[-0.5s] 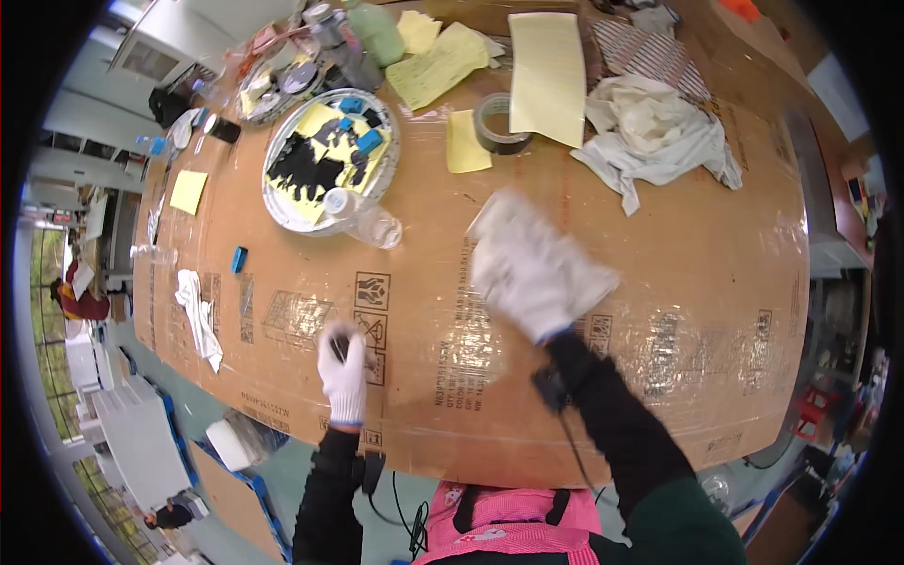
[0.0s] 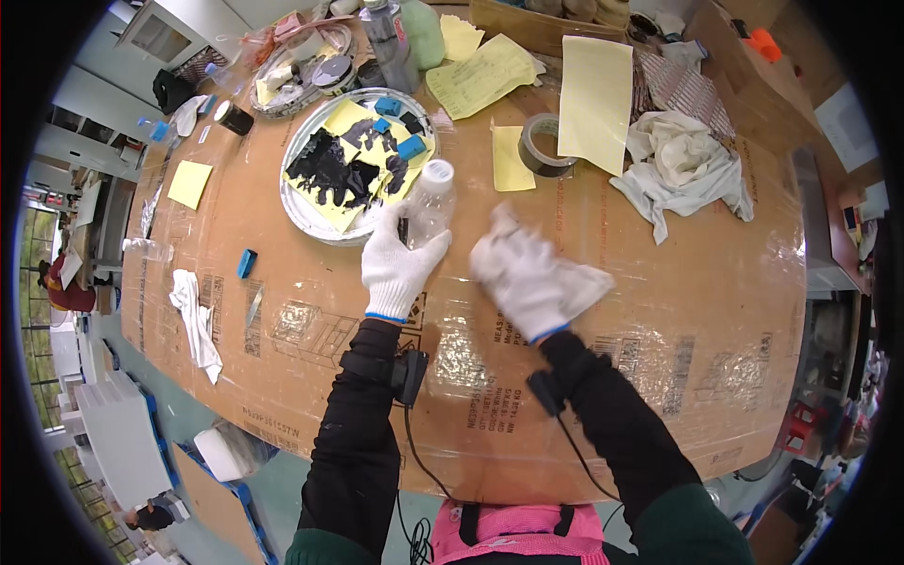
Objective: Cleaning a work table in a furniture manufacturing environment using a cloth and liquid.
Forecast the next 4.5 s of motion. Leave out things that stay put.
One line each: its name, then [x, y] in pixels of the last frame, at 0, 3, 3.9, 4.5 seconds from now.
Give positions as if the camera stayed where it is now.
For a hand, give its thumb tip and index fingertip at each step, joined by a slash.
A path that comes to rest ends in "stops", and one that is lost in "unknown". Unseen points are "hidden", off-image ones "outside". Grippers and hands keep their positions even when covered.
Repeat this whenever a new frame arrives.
off-white wiping rag: [548, 271] [583, 457] [670, 462] [693, 514]
clear plastic bottle with white cap: [429, 202] [508, 205] stops
black-handled scrapers: [403, 229] [428, 405] [421, 397] [518, 416]
left hand: [444, 237]/[405, 204] [443, 384]/[444, 387] [428, 368]/[431, 381] [527, 427]/[520, 417]
right hand: [492, 272]/[505, 242] [592, 460]/[585, 455] [671, 491]/[672, 484] [697, 522]/[701, 512]

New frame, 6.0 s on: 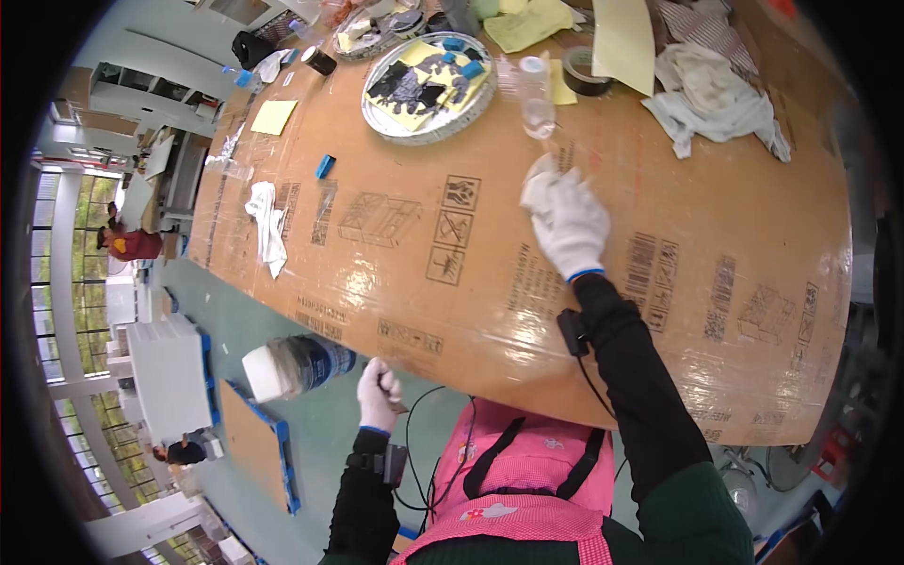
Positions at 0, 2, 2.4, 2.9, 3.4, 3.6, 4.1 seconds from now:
off-white wiping rag: [545, 191] [365, 333] [382, 262] [612, 254] [492, 387] [703, 389] [351, 298]
black-handled scrapers: [384, 383] [297, 210] [282, 261] [311, 319] [328, 336] [331, 335] [294, 209]
left hand: [377, 358]/[381, 370] [308, 205]/[307, 206] [293, 251]/[302, 255] [314, 311]/[324, 314] [324, 321]/[337, 320] [329, 327]/[334, 319] [304, 210]/[296, 201]
right hand: [543, 216]/[564, 182] [370, 328]/[360, 323] [388, 270]/[391, 260] [578, 250]/[592, 230] [494, 399]/[483, 388] [701, 370]/[707, 351] [358, 301]/[357, 288]

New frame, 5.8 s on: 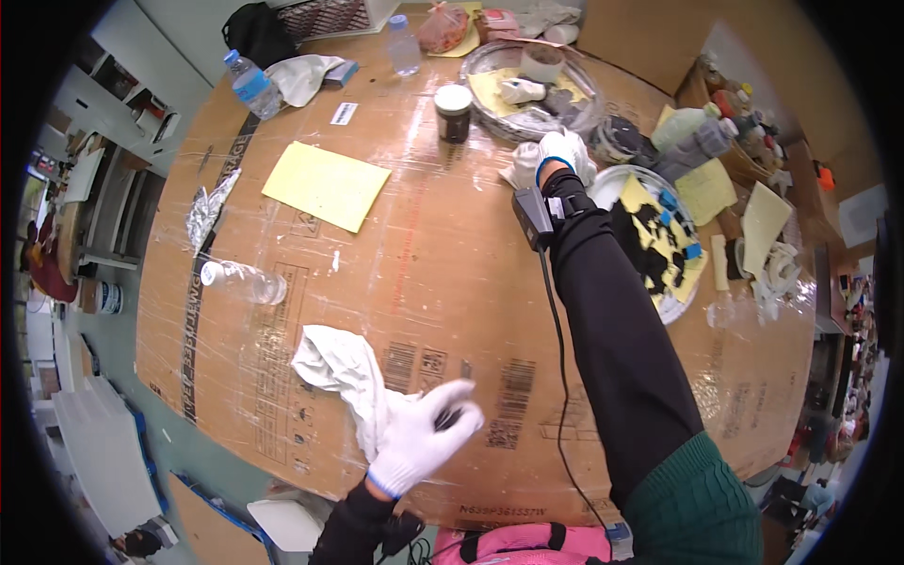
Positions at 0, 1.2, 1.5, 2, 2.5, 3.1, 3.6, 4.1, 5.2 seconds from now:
off-white wiping rag: [531, 161] [299, 204] [362, 132] [437, 236] [407, 368] [349, 491] [510, 438] [553, 281] [460, 545]
white cloth: [353, 381] [353, 381] [353, 381] [353, 381] [363, 389] [258, 514] [297, 510] [304, 498] [337, 469]
folded yellow sheet: [326, 185] [198, 172] [190, 168] [373, 124] stops
black-handled scrapers: [448, 417] [234, 312] [242, 279] [381, 236] [347, 397] hidden hidden hidden hidden
left hand: [488, 410]/[480, 380] [203, 273]/[215, 271] [226, 232]/[235, 231] [394, 234]/[386, 214] [366, 402]/[333, 376] [245, 535]/[244, 529] [286, 531]/[275, 511] [287, 515]/[281, 496] [301, 504]/[316, 484]
right hand: [566, 133]/[572, 136] [303, 216]/[295, 192] [372, 143]/[358, 129] [446, 240]/[440, 229] [430, 360]/[414, 344] [354, 505]/[346, 492] [515, 447]/[493, 421] [538, 292]/[539, 272] [465, 535]/[455, 528]

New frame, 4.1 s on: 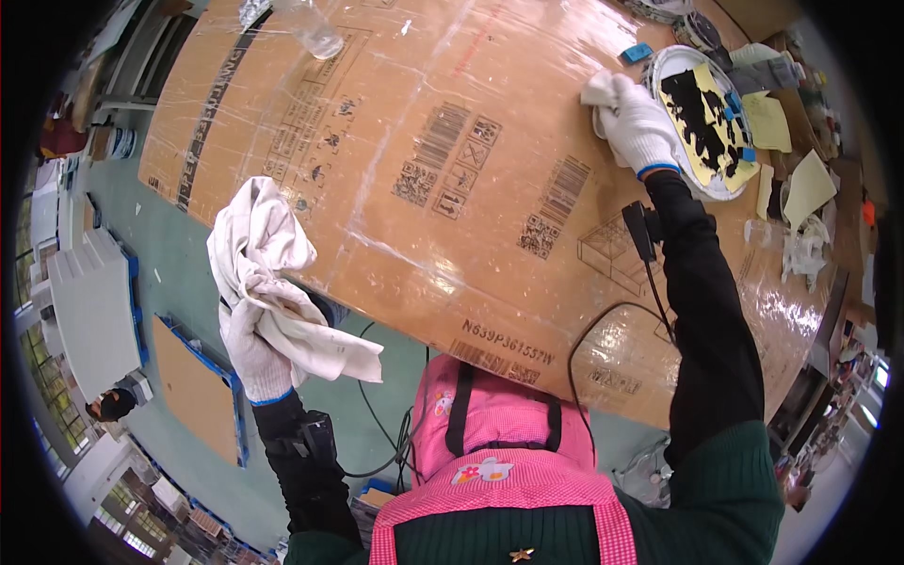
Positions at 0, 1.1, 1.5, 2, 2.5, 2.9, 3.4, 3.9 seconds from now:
off-white wiping rag: [606, 102] [441, 389] [581, 240] [689, 304] [583, 353] [593, 343] [477, 130] [400, 5]
white cloth: [275, 282] [330, 239] [459, 214] [568, 151] [578, 132] [585, 116] stops
clear plastic bottle with white cap: [311, 28] [311, 28] [311, 28] [311, 28] [311, 28] [311, 28] [311, 28] [292, 35]
black-handled scrapers: hidden hidden [391, 212] [542, 122] [418, 62] [330, 37] [251, 28] [276, 48]
left hand: [249, 302]/[249, 277] [270, 279]/[297, 253] [421, 227]/[434, 192] [576, 146]/[572, 104] [581, 154]/[567, 135] [343, 243]/[361, 236] [294, 24]/outside [304, 47]/[282, 22]
right hand: [590, 106]/[594, 91] [450, 376]/[440, 365] [579, 261]/[568, 241] [667, 320]/[687, 308] [578, 381]/[583, 369] [605, 328]/[606, 312] [475, 108]/[484, 99] [368, 17]/outside

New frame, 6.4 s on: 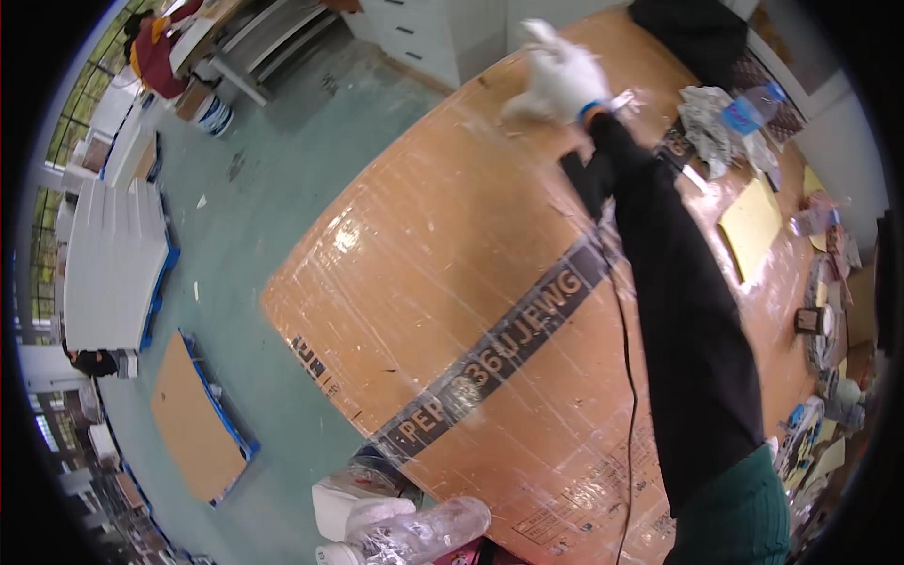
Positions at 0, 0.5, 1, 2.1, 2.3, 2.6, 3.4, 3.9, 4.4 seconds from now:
off-white wiping rag: [537, 82] [355, 282] [603, 197] [493, 556] [745, 454] [596, 530] [607, 549] outside outside
clear plastic bottle with white cap: [410, 535] [426, 552] outside outside outside outside [769, 384] [813, 336] [816, 337]
black-handled scrapers: hidden hidden hidden hidden hidden outside [762, 420] [804, 320] [780, 376]
left hand: outside/[399, 510] outside/[419, 526] outside outside outside outside [766, 388]/[775, 350] [809, 347]/[815, 303] [785, 401]/[793, 366]
right hand: [515, 97]/[528, 42] [358, 303]/[340, 282] [585, 205]/[591, 186] [505, 558]/[489, 558] [722, 465]/[729, 448] [591, 540]/[593, 529] [596, 564]/[595, 556] outside outside

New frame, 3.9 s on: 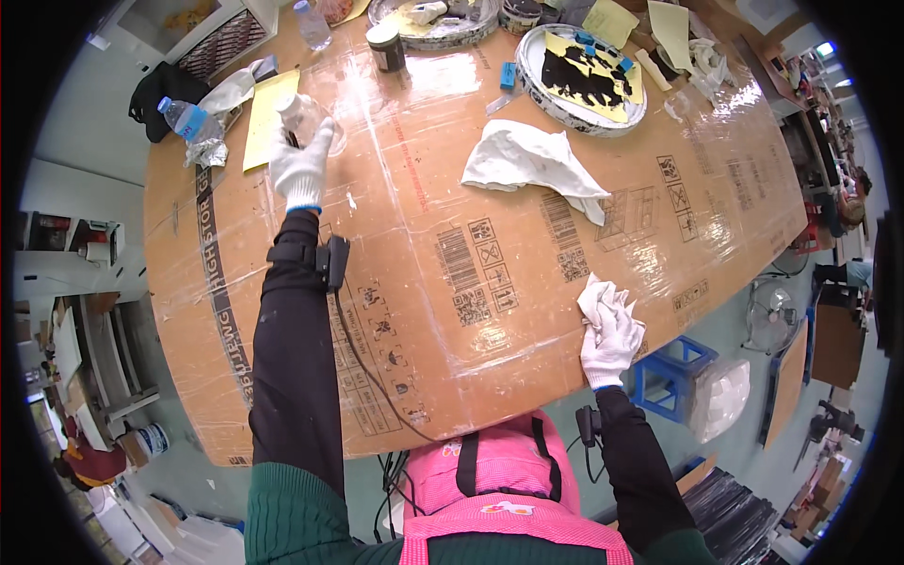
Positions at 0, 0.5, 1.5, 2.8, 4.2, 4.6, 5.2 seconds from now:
off-white wiping rag: [602, 307] [598, 307] [637, 283] [732, 231] [749, 243] [749, 238] [735, 238]
black-handled scrapers: [291, 138] [347, 160] hidden hidden hidden [714, 136] [707, 137]
left hand: [323, 124]/[288, 117] [389, 145]/[356, 134] [581, 179]/[585, 192] [681, 138]/[678, 138] [713, 121]/[700, 120] [700, 141]/[704, 139] [675, 116]/[646, 114]
right hand: [589, 326]/[599, 304] [588, 331]/[600, 308] [638, 292]/[632, 275] [728, 240]/[730, 229] [743, 239]/[743, 238] [748, 247]/[749, 243] [735, 250]/[739, 240]

